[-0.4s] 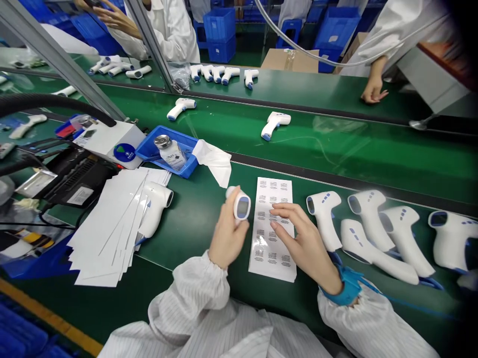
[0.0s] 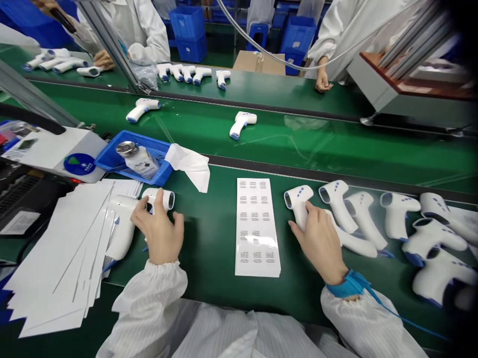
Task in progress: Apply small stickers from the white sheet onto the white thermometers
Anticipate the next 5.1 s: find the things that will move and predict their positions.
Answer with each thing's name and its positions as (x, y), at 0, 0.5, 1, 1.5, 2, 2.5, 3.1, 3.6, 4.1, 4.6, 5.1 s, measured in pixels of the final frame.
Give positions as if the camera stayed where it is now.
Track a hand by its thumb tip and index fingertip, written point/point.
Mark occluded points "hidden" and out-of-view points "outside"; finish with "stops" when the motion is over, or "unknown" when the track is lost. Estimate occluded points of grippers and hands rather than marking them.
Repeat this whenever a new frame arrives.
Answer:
white and blue infrared thermometer: (300, 206) (247, 217) (254, 222) (251, 221) (250, 220) (258, 212) (253, 211) (256, 208) stops
left hand: (176, 210)/(162, 190) (256, 213)/(231, 186) (261, 219)/(244, 195) (261, 218)/(244, 195) (259, 219)/(244, 196) (264, 224)/(248, 190) (260, 213)/(241, 190) (264, 213)/(250, 189) (262, 214)/(251, 189) (262, 214)/(251, 189) (256, 209)/(248, 191)
right hand: (294, 218)/(303, 201) (247, 277)/(243, 247) (273, 215)/(269, 213) (267, 208)/(266, 211) (266, 210)/(265, 211) (267, 211)/(266, 212) (270, 228)/(268, 233) (261, 203)/(261, 206) (261, 198)/(260, 202) (260, 197)/(260, 202) (258, 195)/(259, 198)

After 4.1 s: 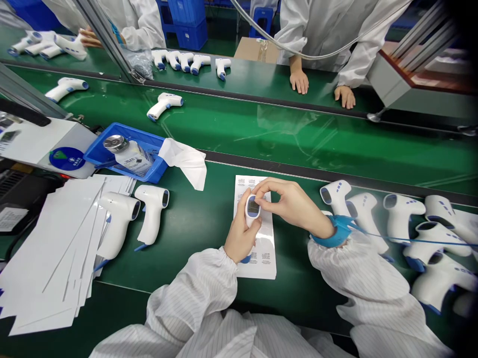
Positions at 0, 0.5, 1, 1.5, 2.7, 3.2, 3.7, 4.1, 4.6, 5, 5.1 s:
white and blue infrared thermometer: (252, 214) (252, 212) (251, 213) (249, 213) (280, 112) stops
white and blue infrared thermometer: (344, 239) (344, 239) (344, 239) (344, 239) hidden (320, 232) (243, 223) (244, 221) stops
left hand: (260, 215)/(249, 188) (260, 216)/(249, 188) (254, 210)/(246, 190) (262, 228)/(246, 188) (251, 212)/(253, 201) (269, 231)/(265, 210) (252, 210)/(237, 190) (256, 211)/(241, 191) (260, 211)/(244, 192) stops
right hand: (259, 199)/(258, 204) (258, 198)/(258, 204) (256, 196)/(258, 199) (247, 214)/(246, 194) (269, 163)/(272, 154) (323, 244)/(320, 228) (244, 293)/(238, 256) (269, 192)/(267, 193) (264, 192)/(263, 193) (267, 225)/(268, 230) (264, 234)/(266, 238)

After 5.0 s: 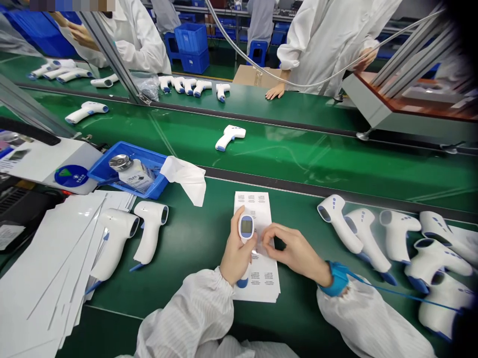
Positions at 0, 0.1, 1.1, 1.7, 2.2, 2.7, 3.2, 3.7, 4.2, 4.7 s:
white and blue infrared thermometer: (246, 237) (245, 237) (245, 236) (245, 236) (244, 237) (243, 239) (243, 229) (243, 238) (246, 240) (239, 218)
left hand: (256, 230)/(245, 208) (256, 230)/(243, 208) (253, 238)/(245, 207) (250, 235)/(243, 207) (247, 233)/(242, 208) (241, 219)/(244, 210) (245, 224)/(243, 211) (247, 227)/(241, 209) (256, 259)/(244, 210) (252, 236)/(226, 192)
right hand: (265, 243)/(266, 248) (263, 253)/(264, 257) (249, 220)/(250, 222) (249, 219)/(249, 222) (249, 219)/(248, 221) (252, 210)/(251, 213) (252, 230)/(256, 232) (254, 221)/(261, 210) (254, 224)/(248, 219) (240, 243)/(237, 215)

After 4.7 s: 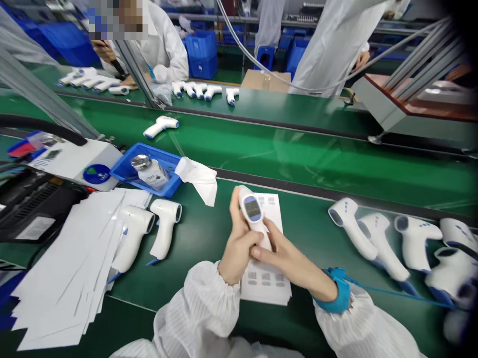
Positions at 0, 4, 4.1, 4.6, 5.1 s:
white and blue infrared thermometer: (254, 218) (212, 146) stops
white and blue infrared thermometer: (351, 226) (240, 269) (247, 273) (249, 232) (247, 245)
white sticker sheet: (264, 248) (264, 248) (264, 248) (261, 230) (257, 229)
left hand: (266, 236)/(240, 193) (255, 260)/(245, 224) (262, 267)/(248, 228) (263, 232)/(249, 203) (262, 241)/(248, 210)
right hand: (255, 242)/(250, 215) (288, 355)/(279, 345) (292, 325)/(286, 306) (267, 270)/(272, 248) (270, 258)/(267, 251)

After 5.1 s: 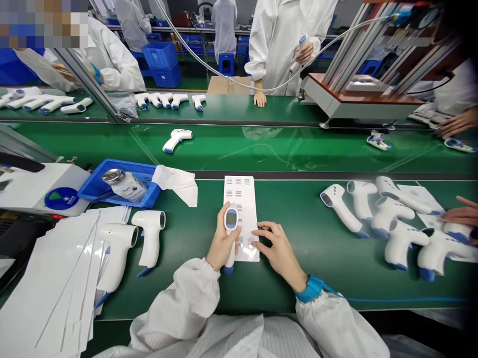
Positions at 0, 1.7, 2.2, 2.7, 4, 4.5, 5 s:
white and blue infrared thermometer: (231, 230) outside outside (220, 237) (218, 230) stops
left hand: (243, 223)/(228, 201) outside outside (244, 229)/(231, 206) (246, 239)/(234, 206) (240, 229)/(232, 208) (244, 236)/(233, 207)

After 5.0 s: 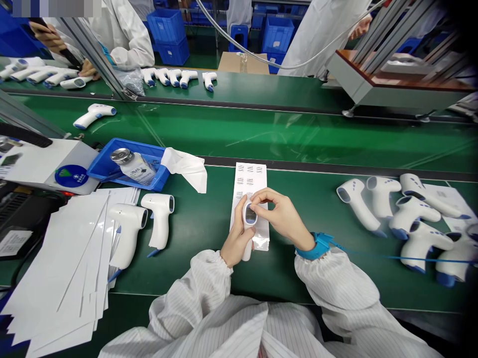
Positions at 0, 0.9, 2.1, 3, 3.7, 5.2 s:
white and blue infrared thermometer: (249, 222) (250, 221) (272, 177) (275, 118) stops
white and blue infrared thermometer: (358, 203) (358, 203) (358, 203) (354, 199) (253, 228) (250, 219)
left hand: (255, 227)/(244, 196) (250, 218)/(241, 197) (248, 219)/(235, 188) (258, 234)/(245, 210) (262, 224)/(246, 201) (260, 219)/(245, 195)
right hand: (253, 206)/(253, 208) (253, 206)/(253, 209) (260, 192)/(260, 181) (344, 209)/(344, 202) (264, 282)/(255, 277) (256, 215)/(256, 217)

